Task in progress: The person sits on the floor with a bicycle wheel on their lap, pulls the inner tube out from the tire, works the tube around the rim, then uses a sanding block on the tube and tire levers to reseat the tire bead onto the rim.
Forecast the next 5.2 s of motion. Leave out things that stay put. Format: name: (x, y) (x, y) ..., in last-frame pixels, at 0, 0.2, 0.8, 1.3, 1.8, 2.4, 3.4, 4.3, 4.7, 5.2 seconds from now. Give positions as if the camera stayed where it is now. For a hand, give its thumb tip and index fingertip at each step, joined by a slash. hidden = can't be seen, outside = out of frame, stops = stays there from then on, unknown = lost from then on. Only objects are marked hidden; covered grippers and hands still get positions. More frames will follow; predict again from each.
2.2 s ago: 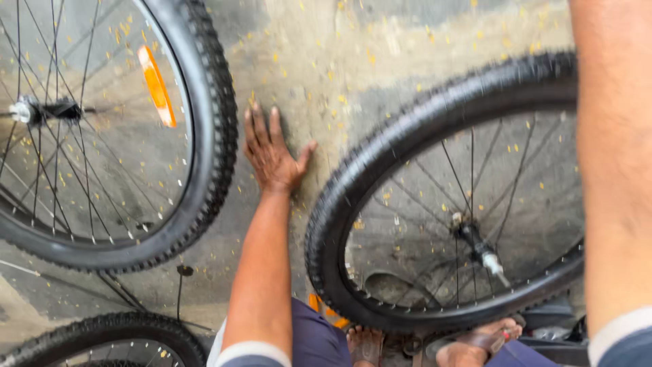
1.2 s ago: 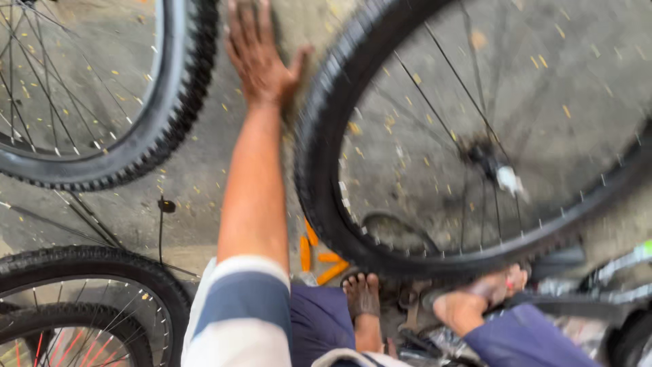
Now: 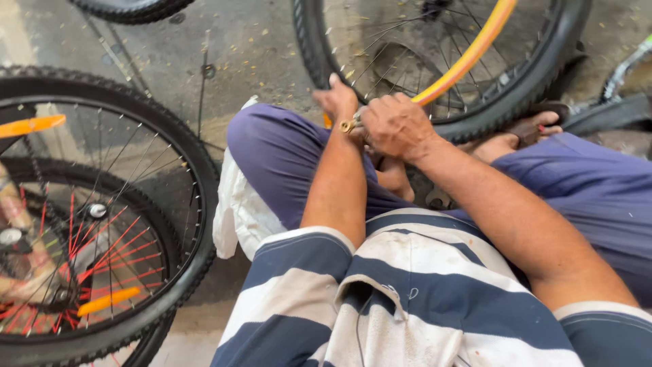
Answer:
black bicycle wheel with knobby tire: (438, 41) (445, 44) (448, 70) (439, 80) (442, 90) (444, 93) (446, 92) (441, 88) (446, 85) outside
yellow air hose with brass nozzle: (464, 61) (480, 56) (600, 96) (591, 92) (585, 84) (587, 87) (590, 88) (597, 88) (549, 72) outside
left hand: (328, 64)/(314, 87) (362, 84)/(343, 116) (429, 119)/(434, 94) (430, 120)/(446, 77) (443, 150)/(451, 81) (444, 149)/(451, 82) (446, 150)/(453, 83) (449, 144)/(452, 85) (463, 133)/(450, 98) (440, 106)/(447, 101)
right hand: (363, 127)/(374, 119) (413, 114)/(420, 99) (466, 81)/(486, 90) (455, 91)/(476, 93) (457, 94)/(476, 91) (459, 93)/(478, 94) (459, 95)/(478, 96) (460, 98)/(479, 101) (475, 86)/(487, 68) outside

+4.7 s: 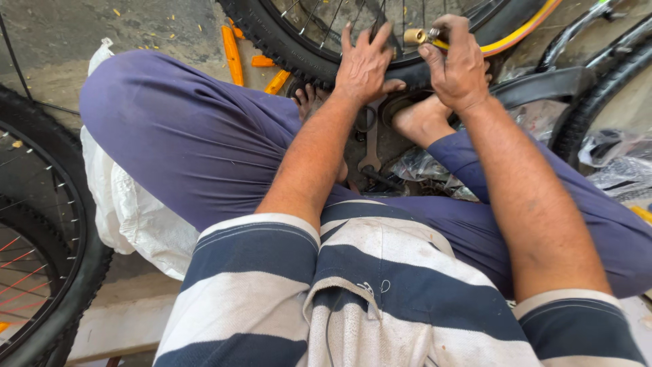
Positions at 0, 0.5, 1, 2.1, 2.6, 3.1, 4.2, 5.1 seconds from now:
black bicycle wheel with knobby tire: (387, 25) outside (391, 10) (430, 12) (430, 13) (425, 13) outside (304, 137)
yellow air hose with brass nozzle: (504, 44) outside (604, 37) (561, 32) (561, 33) (560, 33) (547, 48) (453, 95)
left hand: (400, 91)/(390, 44) (379, 58)/(387, 48) (371, 55)/(387, 13) (374, 98)/(398, 6) (373, 97)/(399, 7) (380, 74)/(399, 14) (310, 21)/(255, 62) (287, 180)/(178, 70)
right hand: (422, 45)/(439, 21) outside (452, 7)/(471, 5) (403, 42)/(415, 18) (403, 42)/(416, 18) (405, 47)/(415, 28) (446, 10)/outside (328, 90)/(342, 83)

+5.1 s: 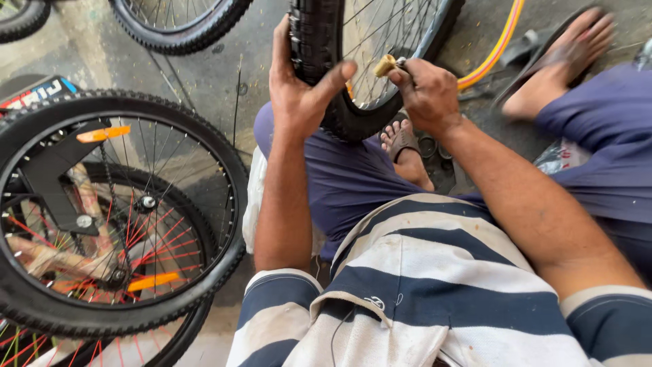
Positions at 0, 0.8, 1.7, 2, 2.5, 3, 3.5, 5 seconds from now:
black bicycle wheel with knobby tire: (362, 51) (384, 41) (369, 56) (366, 53) (363, 53) (364, 52) stops
yellow air hose with brass nozzle: (489, 61) (465, 37) (460, 42) (461, 41) (461, 45) (458, 45) stops
left hand: (352, 73)/(308, 22) (376, 120)/(365, 67) (356, 128)/(355, 96) (357, 128)/(361, 66) (360, 121)/(361, 66) (360, 117)/(360, 64) (359, 119)/(361, 69) (356, 126)/(360, 68)
right hand: (391, 73)/(405, 77) (386, 68)/(381, 100) (378, 67)/(375, 103) (377, 68)/(373, 105) (372, 75)/(368, 104) (372, 75)/(370, 105) (373, 74)/(370, 104) (371, 69)/(370, 106)

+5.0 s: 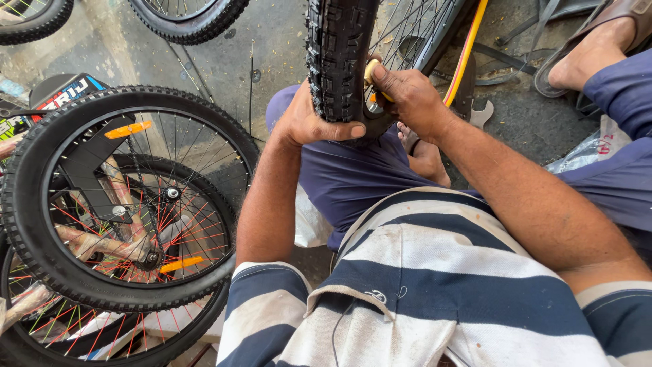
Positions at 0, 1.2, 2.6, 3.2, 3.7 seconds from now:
black bicycle wheel with knobby tire: (372, 56) (370, 52) (363, 5) (377, 0) outside
yellow air hose with brass nozzle: (466, 56) (477, 42) outside stops
left hand: (359, 133)/(365, 69) (355, 127)/(355, 67) (346, 21)/outside (363, 28)/outside (375, 26)/outside
right hand: (378, 67)/(379, 104) (403, 45)/(394, 66) (342, 54)/(340, 63) (359, 62)/(340, 54) (368, 58)/(351, 45)

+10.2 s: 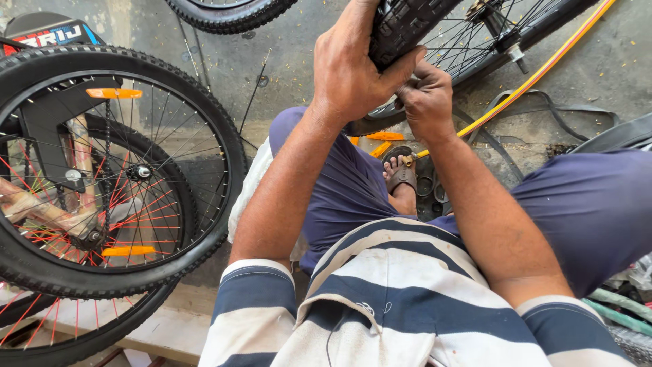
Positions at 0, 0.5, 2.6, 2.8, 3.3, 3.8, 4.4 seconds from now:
black bicycle wheel with knobby tire: (464, 36) (451, 33) (411, 82) (439, 100) (454, 99) (466, 77) (466, 77)
orange spoke reflector: (385, 136) (385, 136) (385, 136) (385, 136) (385, 136) (396, 132) (497, 65)
left hand: (418, 50)/outside (409, 46)/outside (269, 27)/(276, 39) (333, 73)/(338, 82) (367, 76)/(346, 76) (379, 116)/(375, 108) (403, 121)/(404, 116)
right hand: (394, 85)/(392, 74) (385, 73)/(378, 77) (458, 114)/(464, 108) (534, 94)/(543, 89) (401, 160)/(397, 154) (405, 126)/(402, 115) (502, 77)/(507, 67)

